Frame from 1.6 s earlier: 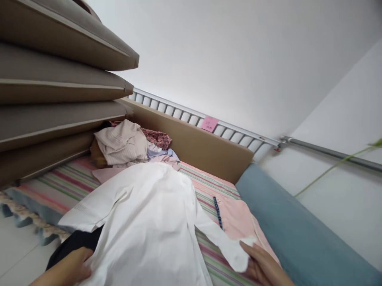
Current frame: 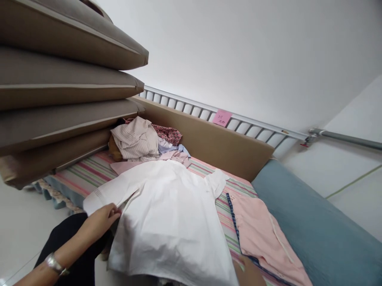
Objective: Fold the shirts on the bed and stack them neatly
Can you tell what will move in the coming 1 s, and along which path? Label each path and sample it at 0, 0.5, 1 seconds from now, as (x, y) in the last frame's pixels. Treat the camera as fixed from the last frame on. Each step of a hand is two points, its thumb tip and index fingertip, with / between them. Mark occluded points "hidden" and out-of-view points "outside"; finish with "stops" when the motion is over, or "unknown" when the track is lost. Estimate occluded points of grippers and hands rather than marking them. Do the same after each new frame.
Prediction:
white long-sleeved shirt: (170, 218) (172, 210) (174, 208)
left hand: (120, 213)/(118, 214) (137, 197)/(140, 191) (171, 221)/(174, 206)
right hand: (232, 256)/(231, 254) (206, 238)/(202, 230) (208, 235)/(211, 227)

